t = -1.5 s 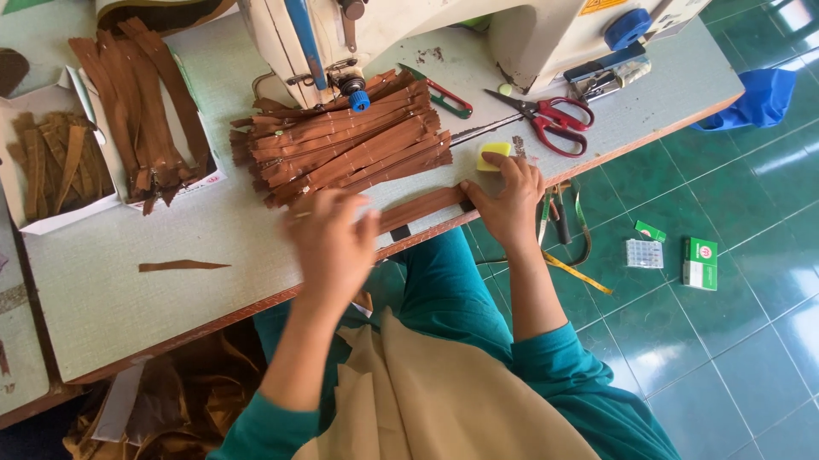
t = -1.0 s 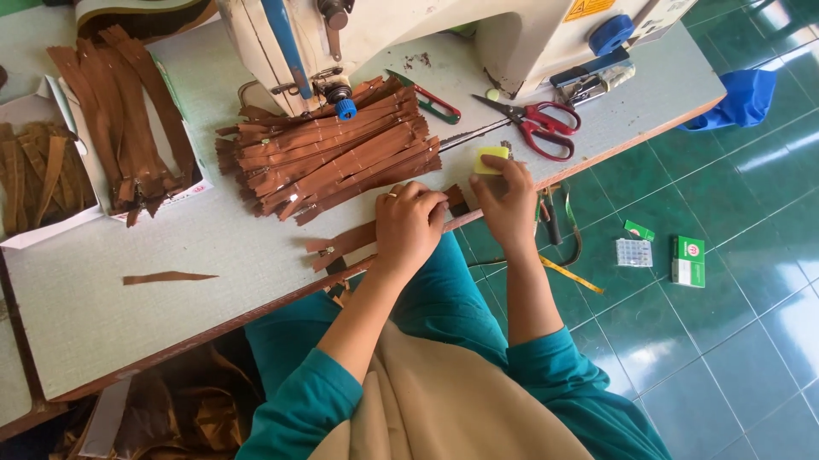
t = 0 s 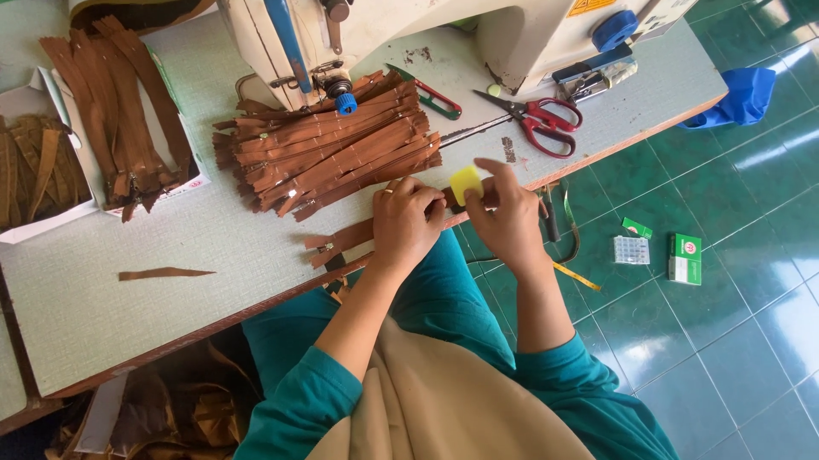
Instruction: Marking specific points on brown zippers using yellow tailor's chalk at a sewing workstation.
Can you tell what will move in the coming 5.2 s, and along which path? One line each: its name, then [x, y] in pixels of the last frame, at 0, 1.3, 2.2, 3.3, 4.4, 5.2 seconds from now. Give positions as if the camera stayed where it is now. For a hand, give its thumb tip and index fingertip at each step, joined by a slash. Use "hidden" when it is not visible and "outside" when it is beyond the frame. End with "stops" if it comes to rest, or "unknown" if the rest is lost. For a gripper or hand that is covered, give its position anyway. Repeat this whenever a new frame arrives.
yellow tailor's chalk: [466, 184] [460, 200] [470, 190] [461, 173] [402, 205] [402, 221]
left hand: [442, 203]/[441, 198] [446, 202]/[443, 200] [441, 201]/[442, 201] [386, 223]/[391, 220] [392, 221]/[389, 222] [393, 222]/[389, 222]
right hand: [474, 194]/[480, 161] [463, 207]/[465, 189] [481, 195]/[476, 178] [472, 177]/[471, 150] [408, 212]/[405, 195] [410, 230]/[408, 214]

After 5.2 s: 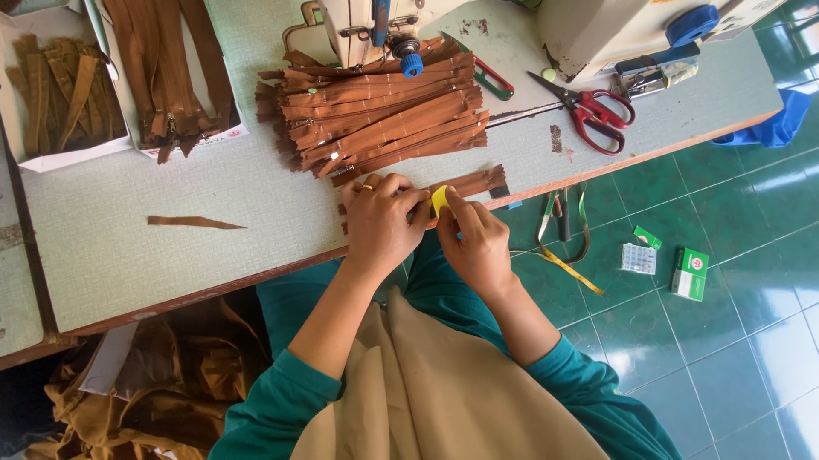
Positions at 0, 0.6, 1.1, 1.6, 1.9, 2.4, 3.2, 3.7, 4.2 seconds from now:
yellow tailor's chalk: [440, 199] [451, 156] [448, 154] [441, 157] [424, 189] [414, 185] [417, 206] [434, 160] [428, 160]
left hand: [431, 199]/[426, 199] [429, 198]/[426, 199] [400, 203]/[402, 204] [405, 203]/[407, 203] [406, 202]/[406, 206] [406, 202]/[406, 205] [407, 200]/[405, 206] [402, 200]/[404, 208] [366, 215]/[370, 209]
right hand: [447, 210]/[448, 193] [459, 162]/[462, 131] [457, 162]/[456, 131] [449, 166]/[452, 136] [429, 193]/[429, 172] [421, 191]/[420, 174] [425, 215]/[423, 199] [446, 165]/[447, 134] [436, 164]/[435, 135]

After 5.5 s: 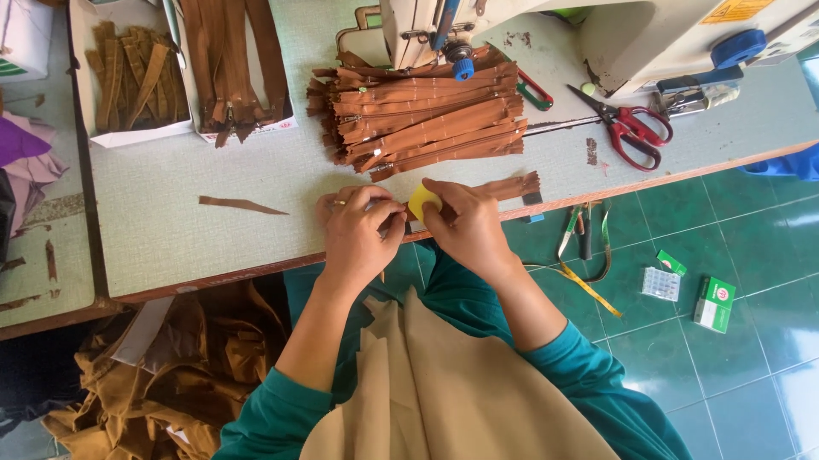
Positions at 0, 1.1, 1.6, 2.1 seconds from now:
yellow tailor's chalk: [424, 201] [416, 215] [580, 156] [561, 152]
right hand: [432, 202]/[427, 183] [426, 220]/[422, 202] [584, 170]/[573, 153] [532, 182]/[553, 150]

